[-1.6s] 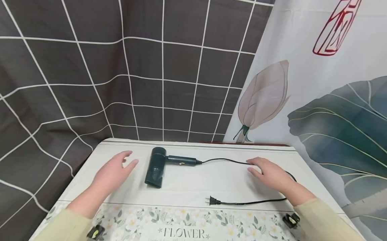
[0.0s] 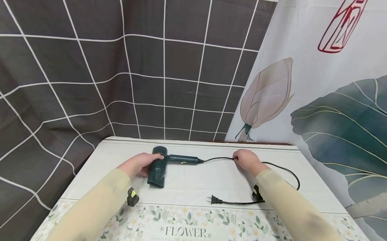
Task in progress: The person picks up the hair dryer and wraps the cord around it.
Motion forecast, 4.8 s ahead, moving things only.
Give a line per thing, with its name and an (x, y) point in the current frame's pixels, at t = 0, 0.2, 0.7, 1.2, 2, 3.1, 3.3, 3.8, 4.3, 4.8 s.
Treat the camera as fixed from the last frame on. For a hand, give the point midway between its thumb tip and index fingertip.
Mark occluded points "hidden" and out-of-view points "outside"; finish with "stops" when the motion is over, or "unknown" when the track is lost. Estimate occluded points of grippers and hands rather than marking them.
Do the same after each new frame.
dark teal hair dryer with black cord: (164, 161) (163, 160) (161, 161) (160, 174) (161, 173) (170, 176) (170, 177) (172, 182) (173, 183) (175, 179)
left hand: (159, 160) (159, 159) (156, 160) (155, 172) (154, 171) (164, 172) (165, 173) (167, 177) (168, 178) (169, 175)
right hand: (237, 161) (238, 161) (242, 157) (249, 169) (251, 191) (216, 187) (213, 182) (214, 179) (213, 177) (215, 173)

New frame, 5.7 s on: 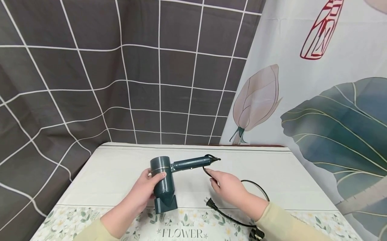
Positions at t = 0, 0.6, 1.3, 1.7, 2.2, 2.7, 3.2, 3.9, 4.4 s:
dark teal hair dryer with black cord: (168, 173) (165, 172) (166, 179) (168, 183) (170, 184) (169, 184) (169, 183) (170, 177) (171, 174)
left hand: (160, 171) (157, 170) (161, 175) (165, 179) (166, 180) (163, 179) (163, 178) (164, 173) (164, 169)
right hand: (210, 175) (209, 178) (212, 172) (213, 170) (213, 168) (212, 165) (211, 161) (208, 174) (207, 183)

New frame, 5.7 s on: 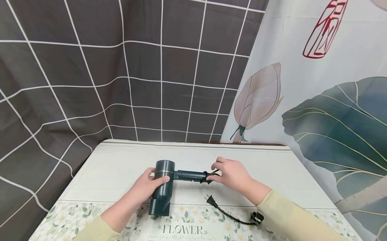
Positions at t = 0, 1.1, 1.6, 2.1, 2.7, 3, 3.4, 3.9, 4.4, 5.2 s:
dark teal hair dryer with black cord: (170, 178) (172, 183) (174, 184) (175, 176) (174, 170) (173, 170) (174, 172) (175, 179) (175, 184) (177, 187)
left hand: (165, 173) (169, 179) (169, 179) (170, 173) (167, 167) (167, 168) (167, 168) (170, 175) (171, 179) (173, 183)
right hand: (212, 177) (214, 160) (212, 160) (212, 171) (206, 182) (207, 183) (208, 181) (208, 177) (212, 171) (216, 161)

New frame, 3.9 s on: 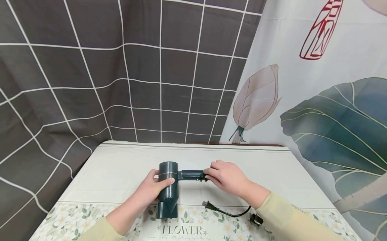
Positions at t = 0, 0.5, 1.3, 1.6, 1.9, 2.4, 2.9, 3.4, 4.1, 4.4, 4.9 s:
dark teal hair dryer with black cord: (175, 179) (174, 184) (176, 187) (176, 184) (178, 181) (177, 174) (175, 169) (175, 168) (174, 175) (174, 178) (175, 184)
left hand: (170, 175) (171, 180) (172, 183) (172, 180) (173, 176) (171, 170) (169, 166) (168, 166) (170, 172) (170, 175) (171, 179)
right hand: (207, 177) (211, 171) (215, 162) (213, 164) (210, 168) (206, 180) (205, 180) (206, 176) (206, 176) (207, 178) (211, 174)

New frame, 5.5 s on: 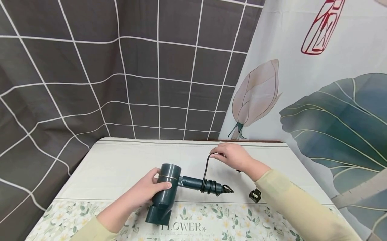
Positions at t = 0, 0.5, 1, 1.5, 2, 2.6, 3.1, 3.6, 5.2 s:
dark teal hair dryer with black cord: (174, 183) (177, 178) (176, 170) (175, 167) (176, 169) (176, 177) (175, 179) (175, 182) (179, 174)
left hand: (171, 178) (173, 173) (171, 165) (169, 164) (169, 165) (171, 172) (171, 174) (171, 177) (173, 170)
right hand: (213, 157) (208, 159) (208, 169) (201, 180) (206, 178) (206, 176) (207, 171) (209, 164) (200, 178)

